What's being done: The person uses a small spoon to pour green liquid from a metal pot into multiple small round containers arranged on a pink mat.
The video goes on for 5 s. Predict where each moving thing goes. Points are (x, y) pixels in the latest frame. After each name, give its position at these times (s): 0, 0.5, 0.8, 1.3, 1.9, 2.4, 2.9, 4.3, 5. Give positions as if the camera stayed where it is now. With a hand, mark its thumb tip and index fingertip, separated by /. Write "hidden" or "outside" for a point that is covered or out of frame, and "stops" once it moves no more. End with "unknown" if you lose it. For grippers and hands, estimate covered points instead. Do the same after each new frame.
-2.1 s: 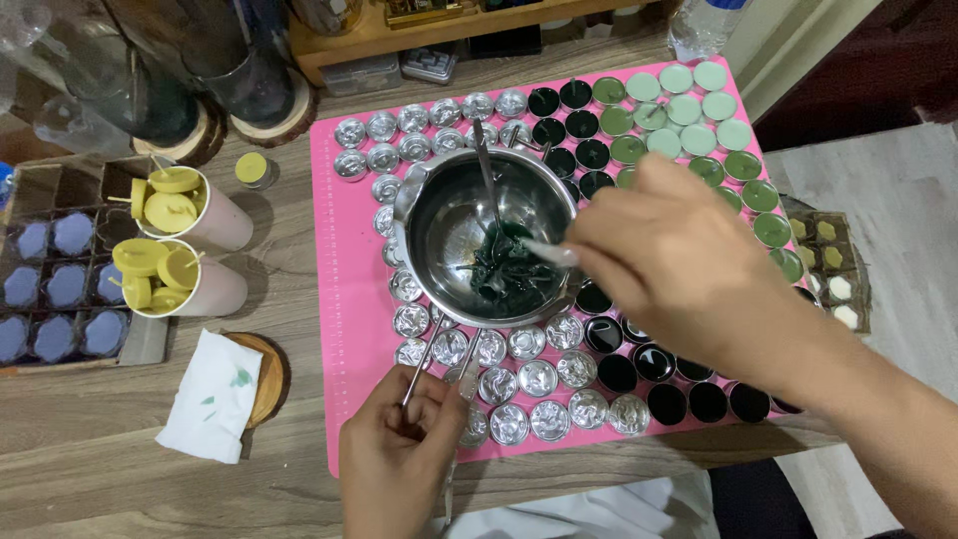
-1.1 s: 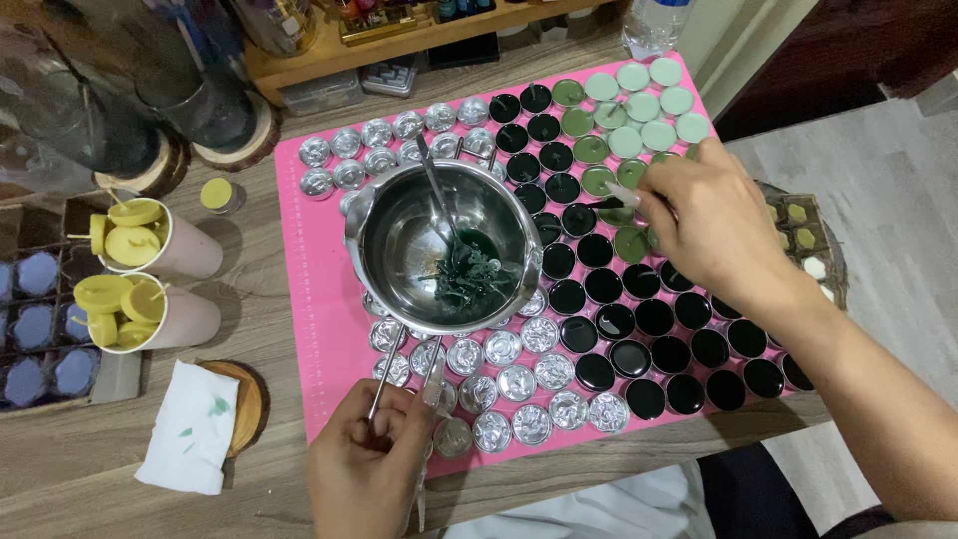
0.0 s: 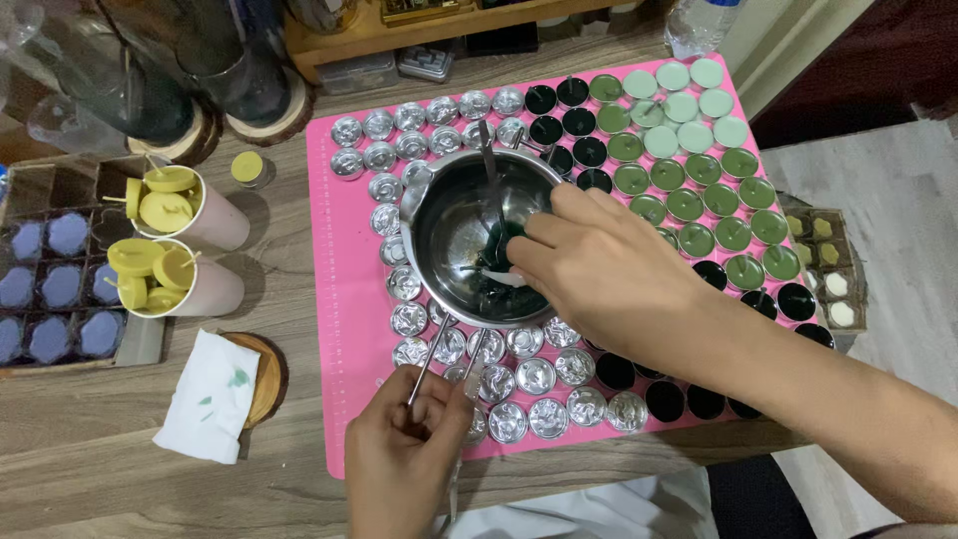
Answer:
steel melting pot with stirrer: (491, 237) (491, 235) (486, 234) (455, 240) (456, 238) (463, 237) (448, 235) (455, 235) (490, 240)
black tweezers: hidden hidden hidden (663, 219) (649, 272) (661, 237) (648, 243) (654, 261) hidden
left hand: (464, 398)/(454, 407) (468, 394)/(456, 408) (460, 393)/(452, 403) (434, 388)/(426, 398) (439, 384)/(429, 401) (440, 393)/(433, 400) (431, 387)/(424, 397) (439, 383)/(429, 400) (457, 398)/(449, 407)
right hand: (521, 284)/(534, 273) (514, 283)/(526, 272) (527, 265)/(534, 254) (698, 222)/(705, 222) (649, 268)/(662, 272) (677, 243)/(693, 238) (667, 244)/(671, 237) (658, 259)/(663, 248) (579, 278)/(586, 266)

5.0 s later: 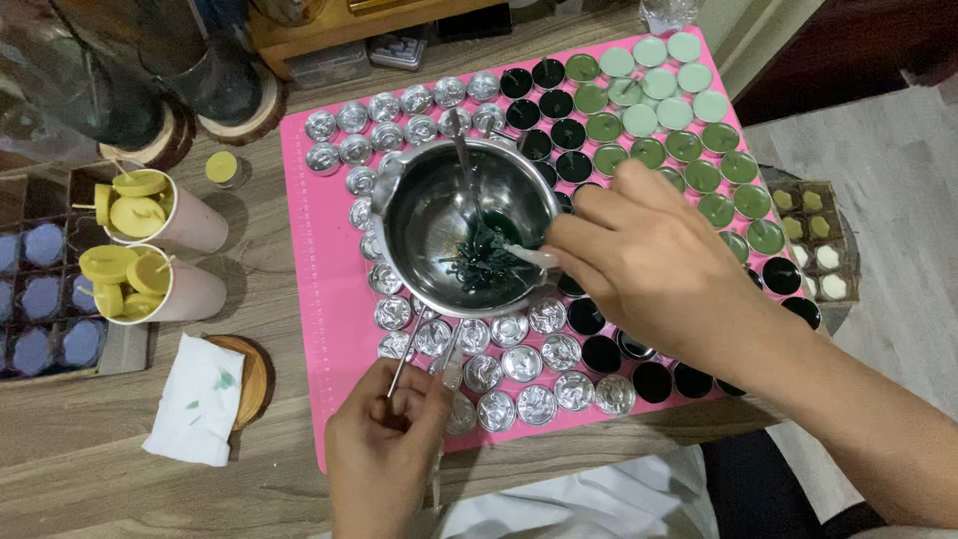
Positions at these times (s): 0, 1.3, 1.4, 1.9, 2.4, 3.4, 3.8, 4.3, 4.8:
steel melting pot with stirrer: (469, 228) (465, 231) (460, 230) (461, 229) (471, 227) (487, 231) (489, 233) (481, 234) (430, 223)
black tweezers: hidden (666, 207) (661, 216) (651, 227) (551, 247) (613, 219) (659, 213) (684, 213) (673, 294)
left hand: (442, 389)/(434, 399) (441, 381)/(433, 393) (437, 380)/(432, 390) (439, 378)/(430, 395) (447, 388)/(438, 395) (458, 386)/(448, 398) (458, 389)/(451, 399) (448, 389)/(439, 398) (416, 381)/(411, 386)
right hand: (555, 261)/(561, 249) (698, 209)/(702, 197) (694, 222)/(696, 212) (675, 230)/(684, 222) (591, 247)/(599, 236) (644, 218)/(657, 216) (678, 208)/(687, 203) (711, 210)/(721, 215) (667, 288)/(670, 287)

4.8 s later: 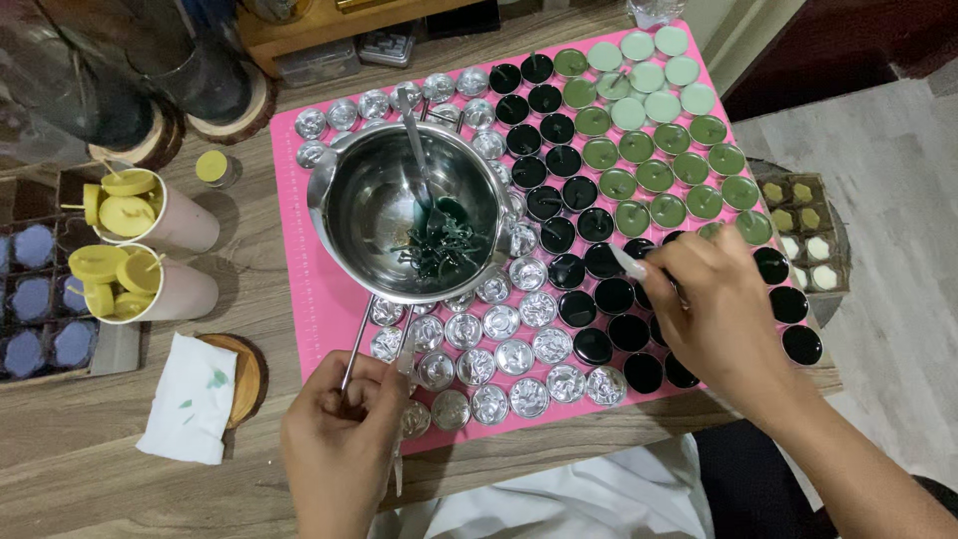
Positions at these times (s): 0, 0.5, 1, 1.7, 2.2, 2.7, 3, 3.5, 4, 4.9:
steel melting pot with stirrer: (412, 213) (412, 211) (412, 213) (418, 215) (417, 214) (432, 217) (450, 222) stops
black tweezers: (656, 280) (656, 280) (655, 280) (652, 283) (655, 268) (634, 217) (510, 250) (555, 234) (694, 254) (691, 254)
left hand: (400, 370)/(395, 375) (402, 370)/(392, 378) (401, 374)/(393, 382) (407, 370)/(399, 382) (407, 370)/(399, 380) (417, 375)/(407, 387) (427, 379)/(418, 392) stops
right hand: (649, 274)/(652, 273) (637, 274)/(644, 271) (638, 272)/(643, 271) (635, 276)/(642, 280) (645, 261)/(654, 259) (637, 219)/(655, 226) (546, 244)/(560, 242) (595, 231)/(610, 223) (701, 246)/(710, 240) (688, 249)/(700, 248)

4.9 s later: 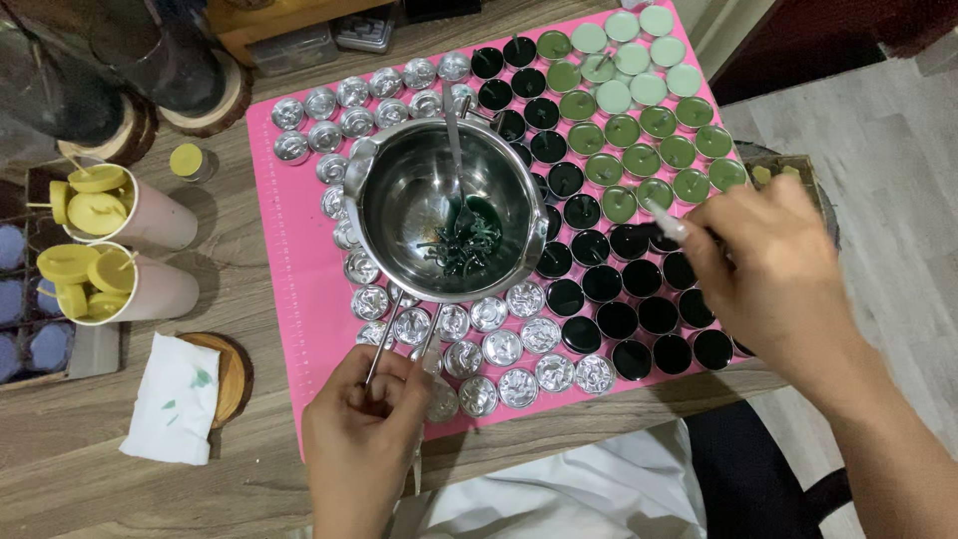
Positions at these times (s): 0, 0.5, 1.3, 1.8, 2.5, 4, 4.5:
steel melting pot with stirrer: (446, 210) (463, 215) (469, 214) (492, 214) (500, 215) (443, 188) (469, 186)
black tweezers: (686, 235) (539, 230) (524, 214) (576, 228) (564, 232) (844, 286) (789, 310)
left hand: (427, 371)/(414, 383) (435, 376)/(428, 387) (440, 374)/(427, 388) (454, 377)/(445, 387) (461, 377)/(452, 384) (415, 361)/(408, 362) (432, 361)/(426, 357)
right hand: (683, 230)/(695, 229) (582, 228)/(597, 226) (557, 211)/(574, 209) (613, 220)/(627, 217) (593, 228)/(605, 227) (864, 291)/(868, 309) (776, 301)/(786, 308)

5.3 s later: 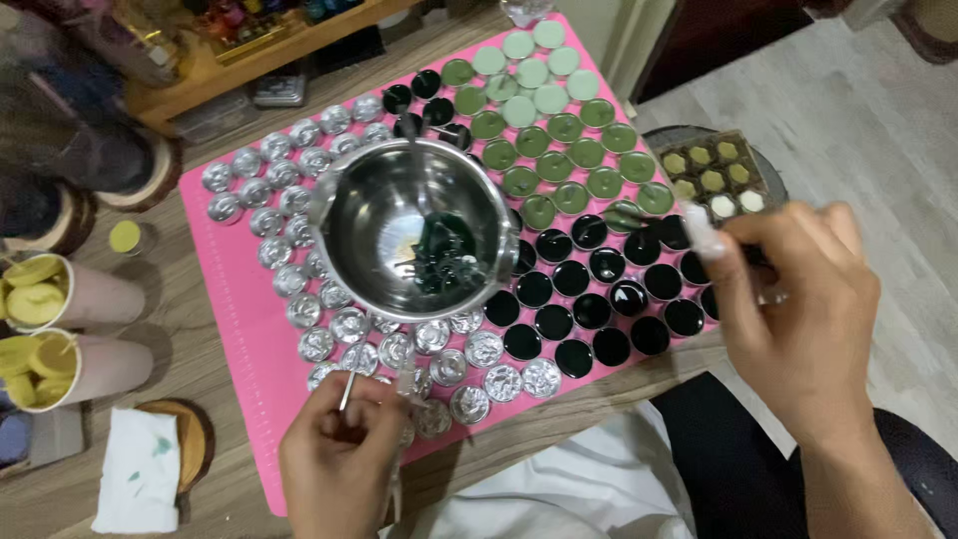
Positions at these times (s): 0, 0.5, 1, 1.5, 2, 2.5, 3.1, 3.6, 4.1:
steel melting pot with stirrer: (415, 229) (448, 237) (457, 236) (468, 234) (475, 228) (463, 222) (462, 223) (484, 225) (496, 235)
black tweezers: (700, 240) (516, 278) (538, 246) (538, 253) (653, 218) (770, 282) (754, 281) (750, 234) (580, 241)
left hand: (396, 401)/(393, 404) (425, 403)/(416, 420) (434, 401)/(422, 417) (442, 399)/(432, 411) (445, 397)/(436, 401) (434, 389)/(425, 389) (431, 390)/(424, 390) (450, 396)/(441, 400) (465, 400)/(452, 417)
right hand: (710, 243)/(728, 253) (530, 284)/(546, 272) (583, 239)/(594, 238) (563, 252)/(583, 249) (698, 220)/(711, 231) (797, 291)/(807, 297) (776, 295)/(787, 293) (791, 234)/(764, 244) (592, 260)/(586, 238)

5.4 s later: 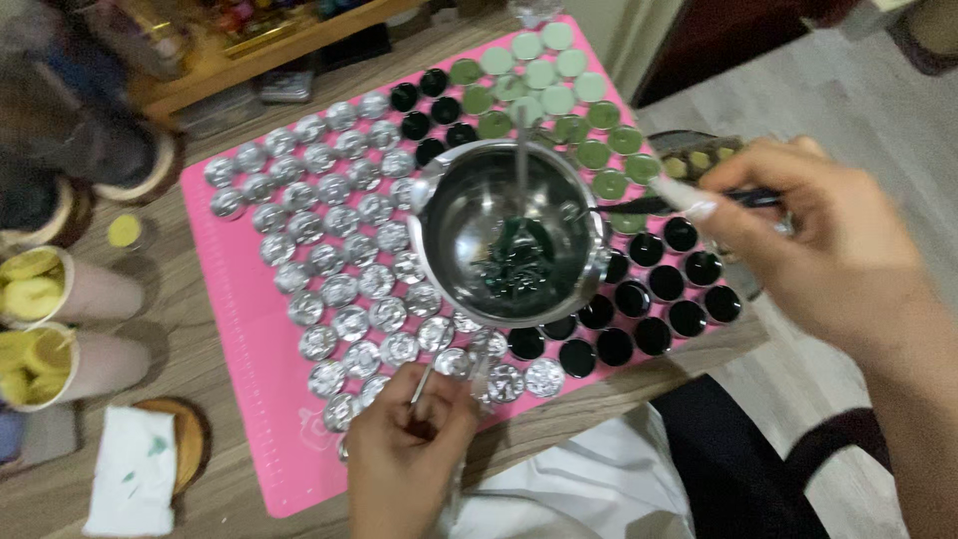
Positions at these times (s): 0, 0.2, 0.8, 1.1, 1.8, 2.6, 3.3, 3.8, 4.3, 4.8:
steel melting pot with stirrer: (509, 232) (501, 224) (492, 212) (498, 212) (499, 211) (491, 210) (496, 209) (519, 211) (556, 235) (549, 235)
black tweezers: (671, 204) (808, 219) (820, 306) (820, 304) (816, 320) (816, 316) (829, 319) (884, 258) (650, 265) (630, 256)
left hand: (471, 398)/(459, 403) (464, 392)/(457, 394) (452, 383)/(445, 378) (458, 382)/(451, 380) (458, 383)/(449, 381) (453, 386)/(444, 382) (461, 374)/(448, 380) (475, 383)/(466, 380) (510, 401)/(494, 415) (509, 396)/(490, 412)
right hand: (699, 215)/(699, 208) (827, 228)/(820, 238) (834, 303)/(838, 338) (848, 306)/(847, 336) (836, 333)/(843, 328) (838, 328)/(842, 326) (847, 320)/(860, 348) (922, 282)/(918, 292) (679, 287)/(688, 272) (668, 269)/(683, 263)

